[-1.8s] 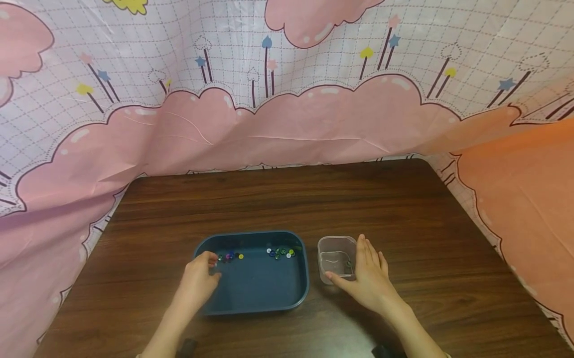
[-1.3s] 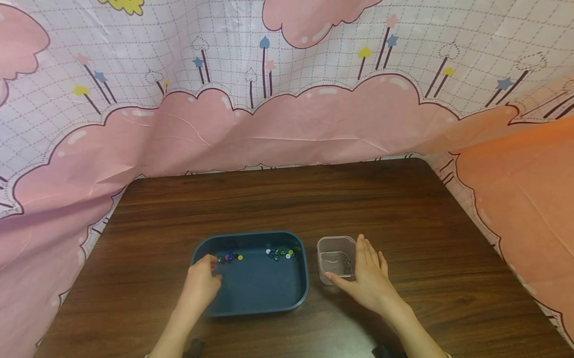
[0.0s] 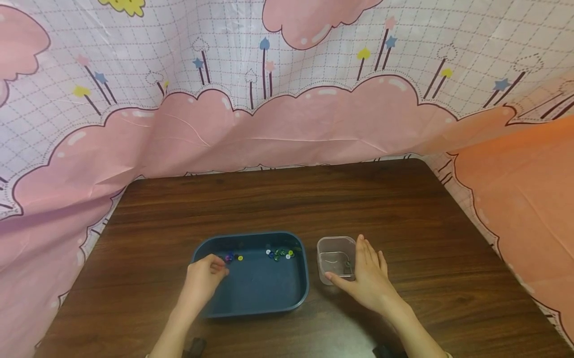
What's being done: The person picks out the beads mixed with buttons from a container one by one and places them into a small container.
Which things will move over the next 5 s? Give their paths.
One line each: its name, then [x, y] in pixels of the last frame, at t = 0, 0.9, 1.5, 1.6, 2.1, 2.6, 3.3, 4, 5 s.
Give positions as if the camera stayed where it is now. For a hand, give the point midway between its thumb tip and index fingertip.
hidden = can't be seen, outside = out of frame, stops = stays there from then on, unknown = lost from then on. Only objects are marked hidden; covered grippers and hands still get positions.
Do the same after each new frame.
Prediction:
blue bead: hidden hidden [254, 246] [257, 245] [267, 244] [283, 244] [310, 241] [334, 238] hidden
left hand: [231, 267] [242, 253] [258, 248] [261, 247] [272, 246] [289, 247] [315, 243] [338, 239] [345, 238]

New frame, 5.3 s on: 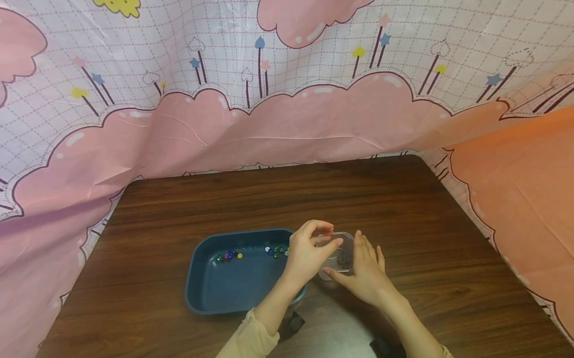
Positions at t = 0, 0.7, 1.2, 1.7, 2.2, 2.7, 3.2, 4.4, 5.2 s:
left hand: [341, 233] [337, 240] [329, 247] [325, 251] [319, 253] [305, 250] [278, 246] [237, 248] [227, 248]

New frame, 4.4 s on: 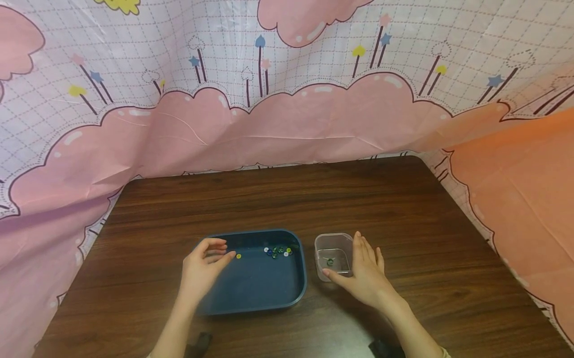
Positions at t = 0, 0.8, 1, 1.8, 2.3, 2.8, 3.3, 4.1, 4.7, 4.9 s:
green glass bead: [218, 259] [218, 259] [218, 259] [218, 259] [217, 258] hidden hidden [230, 253] [236, 247] [242, 246]
left hand: [236, 248] [226, 248] [226, 248] [229, 251] [230, 254] [229, 260] [230, 264] [236, 252] [243, 248] [248, 246]

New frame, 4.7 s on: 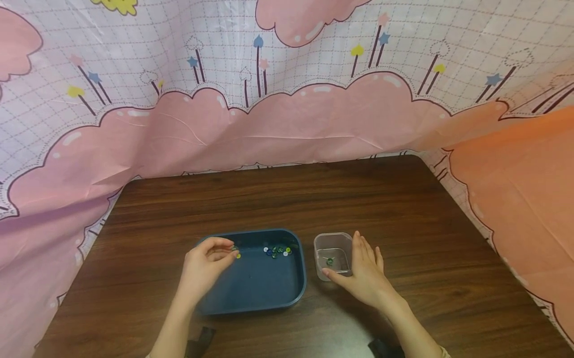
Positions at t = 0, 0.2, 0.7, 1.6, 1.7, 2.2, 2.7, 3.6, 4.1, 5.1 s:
green glass bead: [235, 248] [240, 246] [258, 245] [285, 242] [287, 242] [297, 240] [309, 241] [327, 240] [336, 241] [337, 238]
left hand: [242, 248] [247, 246] [263, 246] [290, 244] [292, 243] [303, 241] [314, 242] [333, 239] [341, 241] [342, 237]

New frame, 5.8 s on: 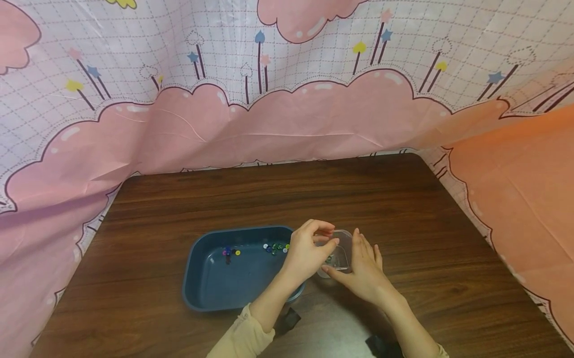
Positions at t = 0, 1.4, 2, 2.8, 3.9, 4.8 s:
left hand: [340, 234] [335, 239] [325, 241] [297, 241] [254, 243] [240, 244]

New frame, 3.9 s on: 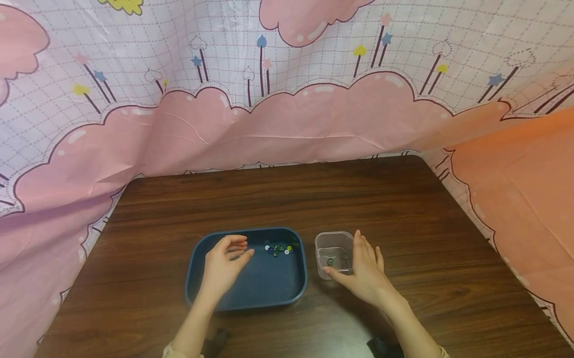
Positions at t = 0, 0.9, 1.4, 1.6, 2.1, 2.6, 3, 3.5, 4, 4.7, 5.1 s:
left hand: [255, 244] [242, 245] [238, 244] [238, 244] [237, 245] [240, 248] [239, 249] [239, 252] [240, 256] [240, 252] [241, 249]

